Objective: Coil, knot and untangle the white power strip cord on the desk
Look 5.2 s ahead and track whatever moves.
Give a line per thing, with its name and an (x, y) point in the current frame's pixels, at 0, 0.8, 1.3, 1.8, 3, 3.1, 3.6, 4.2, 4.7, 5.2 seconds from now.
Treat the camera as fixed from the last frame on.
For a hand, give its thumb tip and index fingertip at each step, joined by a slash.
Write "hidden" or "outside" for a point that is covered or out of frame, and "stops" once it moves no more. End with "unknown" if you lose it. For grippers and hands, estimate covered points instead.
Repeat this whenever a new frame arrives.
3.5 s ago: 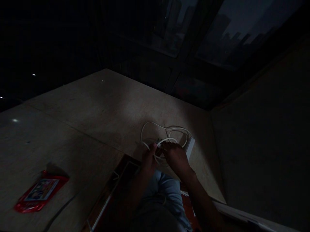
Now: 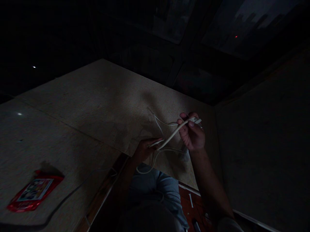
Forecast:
white power strip with cord: (170, 139) (159, 140) (156, 138) (154, 138) (153, 137) (154, 138) (155, 140) (155, 137) (159, 140) (160, 143)
left hand: (160, 145)/(163, 141) (143, 134)/(142, 131) (143, 139)/(142, 134) (134, 138)/(137, 132) (132, 139)/(135, 135) (133, 139)/(137, 135) (134, 139)/(137, 137) (128, 136)/(128, 135) (127, 134)/(124, 132) (123, 132)/(124, 133)
right hand: (189, 123)/(192, 118) (159, 129)/(158, 130) (155, 131)/(155, 125) unknown

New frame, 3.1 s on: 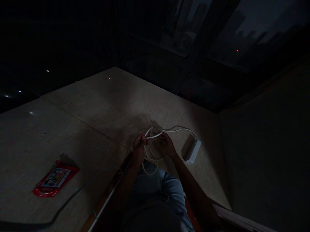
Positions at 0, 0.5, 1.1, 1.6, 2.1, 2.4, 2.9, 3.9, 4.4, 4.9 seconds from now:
white power strip with cord: (162, 138) (164, 140) (164, 138) (167, 141) (168, 143) (170, 143) (172, 141) (175, 144) (175, 139) (177, 138)
left hand: (145, 136)/(147, 135) (146, 137)/(148, 136) (141, 134)/(140, 134) (139, 133)/(136, 131) (134, 131)/(135, 132) (136, 134)/(137, 128) (152, 141)/(150, 128) (155, 132)/(151, 135) (135, 131)/(136, 135) (136, 136)/(139, 126)
right hand: (160, 141)/(159, 134) (150, 131)/(150, 131) (164, 139)/(165, 142) (186, 153)/(186, 156) (189, 162)/(187, 163) (194, 163)/(191, 162) (198, 160)/(195, 158) (205, 156)/(203, 153) (223, 156)/(225, 157) unknown

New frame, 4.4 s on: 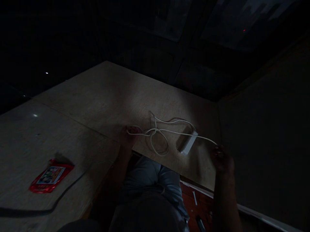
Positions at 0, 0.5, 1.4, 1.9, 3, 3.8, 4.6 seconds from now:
left hand: (127, 127)/(127, 130) (125, 131)/(128, 121) (144, 144)/(143, 126) (155, 137)/(156, 126) (148, 148)/(150, 141) (98, 121)/(107, 125) (163, 137)/(165, 139)

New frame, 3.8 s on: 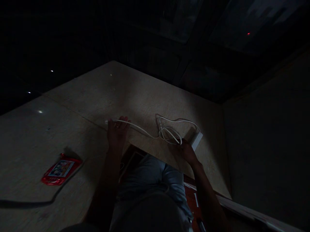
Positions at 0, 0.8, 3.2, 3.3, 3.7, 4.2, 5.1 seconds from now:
white power strip with cord: (172, 134) (176, 135) (163, 132) (160, 133) (165, 130) (163, 137) (164, 142)
left hand: (109, 118)/(116, 122) (170, 136)/(171, 137) (116, 109)/(122, 122) (116, 108)/(123, 123) (139, 112)/(140, 120) (143, 125)/(142, 119) (152, 129)/(152, 127)
right hand: (178, 144)/(173, 140) (169, 145)/(169, 133) (239, 119)/(225, 121) (229, 116)/(217, 119) (174, 110)/(171, 109) (160, 133)/(156, 127) (167, 134)/(166, 129)

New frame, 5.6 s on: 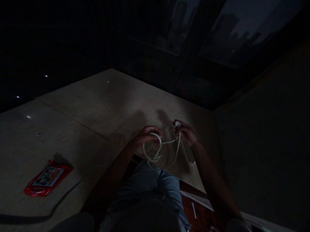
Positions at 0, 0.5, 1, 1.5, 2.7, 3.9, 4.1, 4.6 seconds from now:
white power strip with cord: (164, 145) (166, 142) (169, 145) (170, 144) (172, 134) (169, 141) (168, 141) (166, 143)
left hand: (161, 138)/(160, 134) (168, 134)/(166, 125) (163, 129)/(163, 131) (160, 129)/(160, 129) (134, 122)/(133, 121) (165, 131)/(164, 131) (160, 129)/(162, 130) (163, 135)/(163, 132)
right hand: (177, 128)/(174, 122) (163, 135)/(162, 134) (161, 139)/(157, 128) (164, 133)/(160, 127) (218, 135)/(214, 138) (166, 126)/(165, 127) (162, 128)/(161, 128) (160, 130)/(159, 135)

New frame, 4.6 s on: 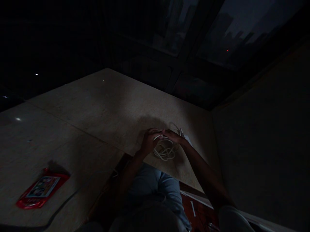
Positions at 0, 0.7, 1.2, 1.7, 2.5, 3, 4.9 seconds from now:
white power strip with cord: (167, 146) (175, 144) (175, 144) (169, 146) (163, 139) (164, 141) hidden
left hand: (163, 137)/(163, 135) (158, 132)/(154, 137) (153, 132)/(153, 137) (155, 131)/(155, 137) (149, 128)/(148, 131) (145, 133)/(139, 129) unknown
right hand: (160, 133)/(159, 138) (155, 142)/(155, 130) (156, 145)/(150, 138) (185, 135)/(184, 126) (182, 139)/(181, 140) (178, 146)/(178, 142) (156, 149)/(154, 146)

